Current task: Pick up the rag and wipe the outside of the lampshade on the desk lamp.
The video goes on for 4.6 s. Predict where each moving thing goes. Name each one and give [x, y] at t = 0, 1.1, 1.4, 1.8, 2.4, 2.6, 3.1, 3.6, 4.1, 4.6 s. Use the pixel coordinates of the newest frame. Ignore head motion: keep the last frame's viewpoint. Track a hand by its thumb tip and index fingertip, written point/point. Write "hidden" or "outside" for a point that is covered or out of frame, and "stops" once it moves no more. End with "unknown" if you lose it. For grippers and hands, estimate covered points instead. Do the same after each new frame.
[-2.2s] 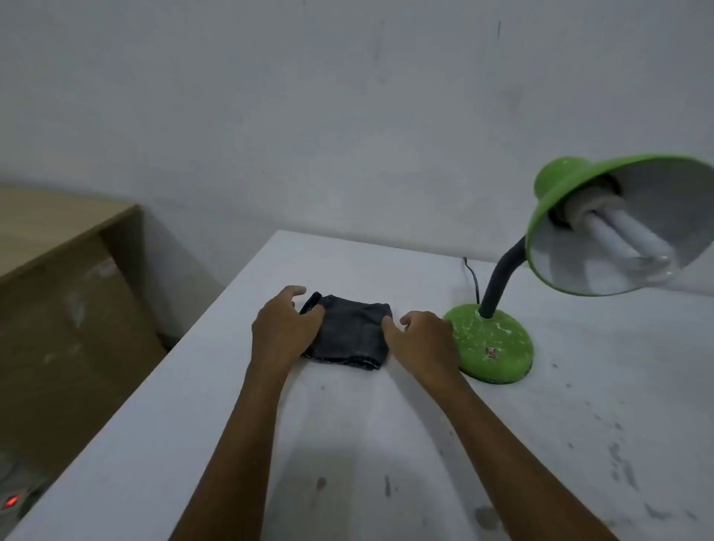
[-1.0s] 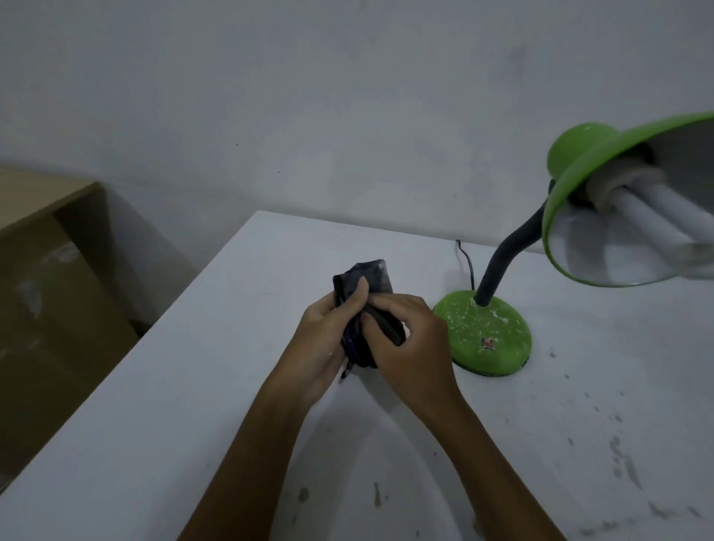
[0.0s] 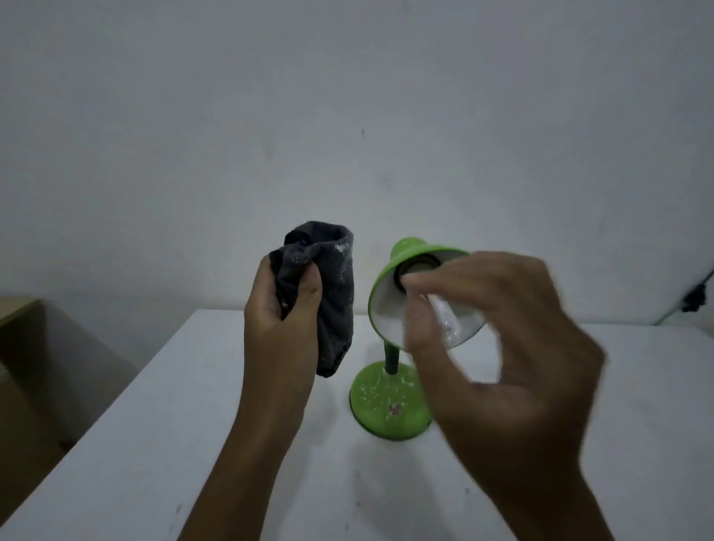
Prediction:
dark gray rag: [324, 290] [383, 227] [386, 237] [398, 239] [391, 265] [369, 301] [364, 311] [381, 271] [370, 310] [356, 342]
green desk lamp: [413, 290] [421, 302] [424, 306] [423, 311] [429, 318] stops
left hand: [313, 262]/[320, 245] [380, 213]/[386, 214] [402, 240]/[399, 245] [408, 243]/[404, 251] [403, 273]/[405, 268] [384, 291]/[397, 278] [376, 285]/[387, 286] [399, 266]/[397, 284] [384, 306]/[389, 292] [361, 335]/[367, 318]
right hand: [424, 297]/[418, 292] [457, 261]/[421, 279] [467, 272]/[429, 289] [467, 280]/[426, 285] [481, 290]/[436, 285] [486, 290]/[439, 284] [477, 283]/[451, 309] [466, 279]/[449, 317] [478, 273]/[441, 304] [480, 274]/[449, 313]

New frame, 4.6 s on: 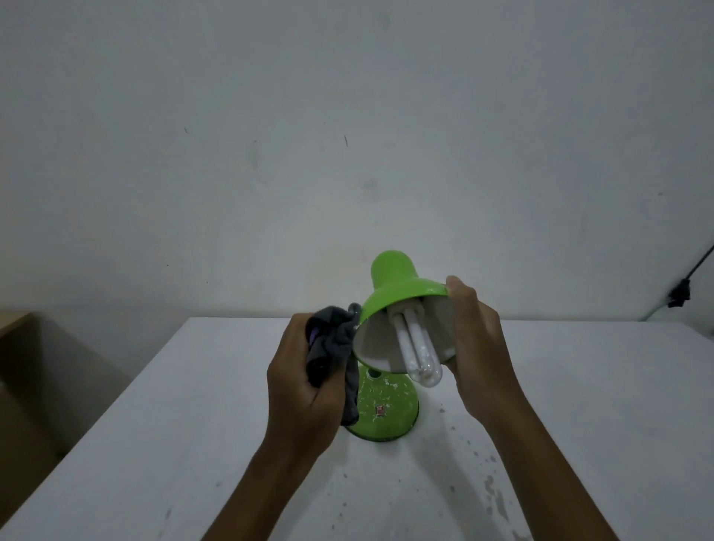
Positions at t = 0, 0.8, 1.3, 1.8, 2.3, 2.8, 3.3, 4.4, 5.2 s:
dark gray rag: [332, 346] [344, 349] [357, 350] [336, 347] [330, 304] [341, 387] [322, 350] [413, 491] [500, 324]
green desk lamp: [405, 318] [408, 320] [406, 317] [407, 318] [405, 318] [401, 319] [394, 327] [401, 319] [401, 319]
left hand: [339, 339]/[344, 322] [336, 349]/[353, 317] [354, 333]/[369, 315] [328, 336]/[339, 322] [335, 292]/[337, 265] [340, 345]/[350, 334] [333, 349]/[331, 317] [374, 450]/[419, 434] [387, 273]/[365, 245]
right hand: [449, 277]/[425, 315] [450, 282]/[439, 320] [444, 275]/[431, 316] [448, 280]/[434, 318] [449, 282]/[436, 313] [450, 283]/[436, 313] [434, 291]/[420, 333] [369, 509]/[386, 449] [514, 289]/[502, 276]

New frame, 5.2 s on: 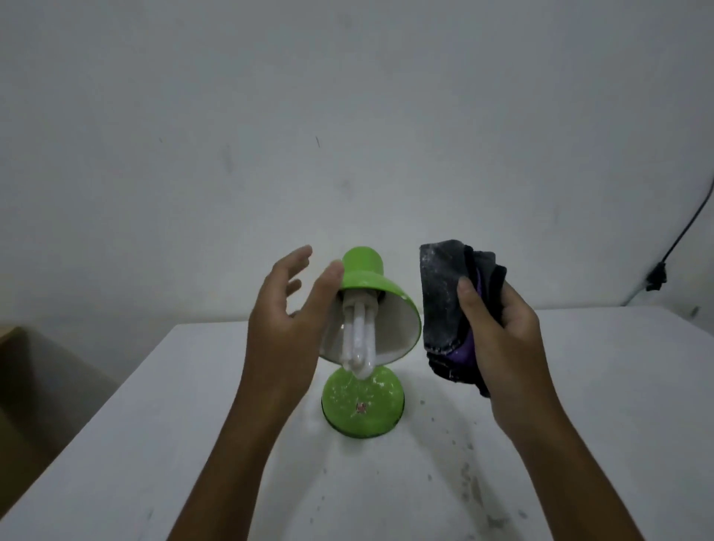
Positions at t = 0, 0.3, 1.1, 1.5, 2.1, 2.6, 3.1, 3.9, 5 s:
dark gray rag: [454, 312] [412, 247] [370, 246] [385, 251] [395, 259] [408, 295] [408, 296] [383, 274] [424, 303]
green desk lamp: [364, 312] [367, 311] [371, 314] [366, 319] [365, 314] [360, 318] [362, 318] [367, 329] [368, 326]
left hand: [334, 267]/[320, 243] [342, 260]/[354, 267] [351, 257]/[353, 304] [342, 262]/[352, 313] [346, 264]/[354, 308] [330, 268]/[352, 308] [332, 274]/[357, 306] [356, 312]/[371, 313] [356, 309]/[372, 315]
right hand: [465, 278]/[454, 266] [415, 227]/[408, 215] [369, 248]/[352, 246] [391, 254]/[369, 240] [398, 275]/[382, 246] [427, 314]/[391, 274] [421, 317]/[390, 275] [414, 289]/[367, 254] [432, 307]/[396, 288]

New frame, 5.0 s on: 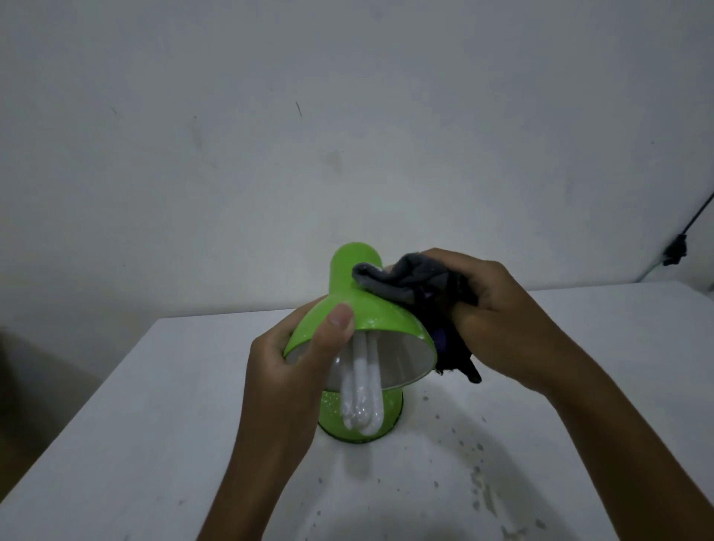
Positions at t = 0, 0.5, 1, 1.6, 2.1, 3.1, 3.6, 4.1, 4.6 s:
dark gray rag: [427, 296] [434, 310] [401, 316] [433, 349] [410, 347] [423, 383] [389, 277] [363, 439] [327, 452]
left hand: [342, 313]/[364, 315] [333, 314]/[359, 316] [347, 313]/[362, 316] [340, 320]/[358, 316] [334, 322]/[356, 316] [330, 304]/[357, 319] [333, 306]/[349, 318] [327, 325]/[343, 313] [308, 406]/[314, 384]
right hand: [437, 299]/[392, 279] [455, 326]/[396, 288] [440, 325]/[388, 300] [450, 374]/[418, 327] [441, 366]/[406, 327] [442, 323]/[398, 302] [409, 257]/[364, 269] [401, 347]/[355, 339] [407, 389]/[333, 379]

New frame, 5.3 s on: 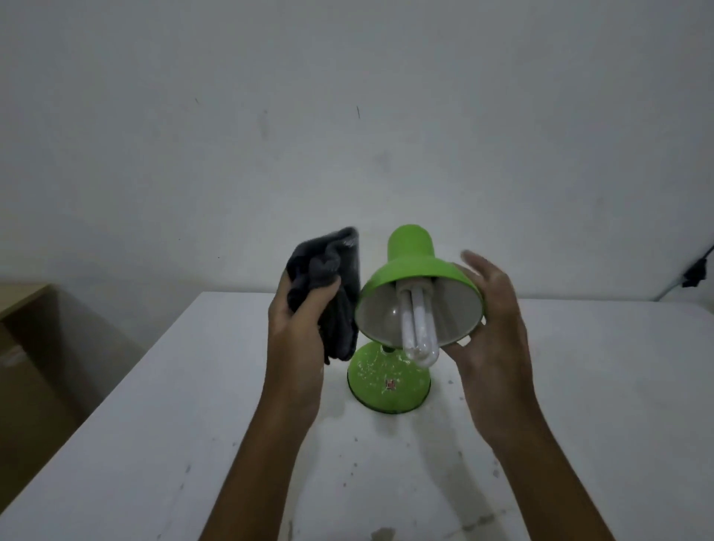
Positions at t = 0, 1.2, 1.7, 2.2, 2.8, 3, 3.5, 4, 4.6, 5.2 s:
dark gray rag: [331, 288] [371, 328] [374, 335] [409, 376] [370, 371] [408, 394] [345, 313] [347, 362] [342, 366] [360, 408]
green desk lamp: [418, 293] [427, 291] [431, 290] [417, 287] [406, 290] [403, 291] [406, 289] [401, 282] [393, 258] [401, 272]
left hand: [335, 278]/[339, 250] [372, 294]/[391, 276] [378, 302]/[403, 281] [388, 308]/[423, 308] [343, 309]/[373, 302] [381, 325]/[415, 327] [358, 309]/[351, 276] [337, 333]/[340, 318] [334, 339]/[340, 326] [339, 356]/[352, 358]
right hand: [489, 272]/[459, 251] [486, 273]/[450, 263] [491, 276]/[459, 263] [473, 269]/[445, 256] [453, 270]/[431, 257] [448, 272]/[426, 261] [451, 269]/[429, 257] [441, 245]/[421, 245] [422, 197]/[406, 211] [490, 270]/[468, 258]

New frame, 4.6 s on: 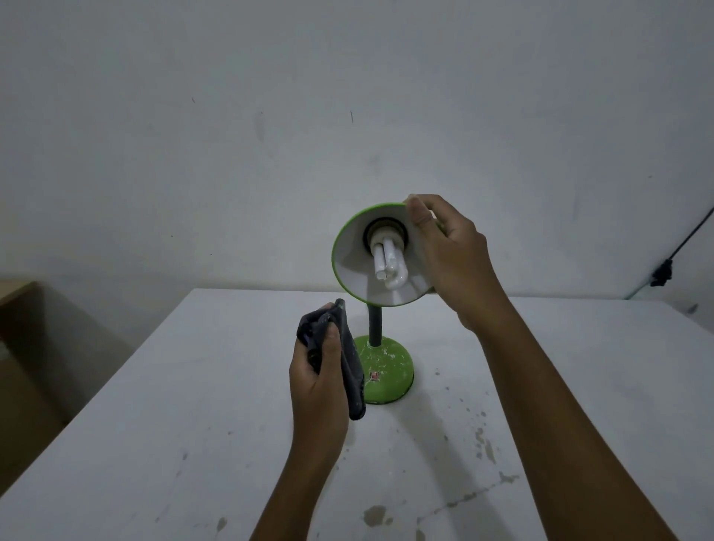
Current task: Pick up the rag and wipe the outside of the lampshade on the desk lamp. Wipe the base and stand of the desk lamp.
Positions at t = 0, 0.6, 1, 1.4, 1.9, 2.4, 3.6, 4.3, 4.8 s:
dark gray rag: [338, 351] [354, 391] [389, 419] [337, 392] [351, 326] [350, 325] [349, 335] [345, 346] [333, 356]
green desk lamp: [386, 251] [394, 264] stops
left hand: [331, 326]/[336, 315] [335, 343]/[347, 345] [395, 374]/[390, 378] [348, 357]/[343, 369] [341, 332]/[350, 328] [342, 335]/[354, 325] [358, 333]/[347, 342] [355, 348]/[347, 358] [336, 355]/[332, 363]
right hand: [414, 194]/[399, 207] [474, 262]/[455, 251] [401, 366]/[392, 375] [390, 351]/[397, 347] [369, 387]/[401, 350] [368, 387]/[402, 350] [367, 388]/[395, 353] [372, 400]/[396, 363] [369, 396]/[394, 361]

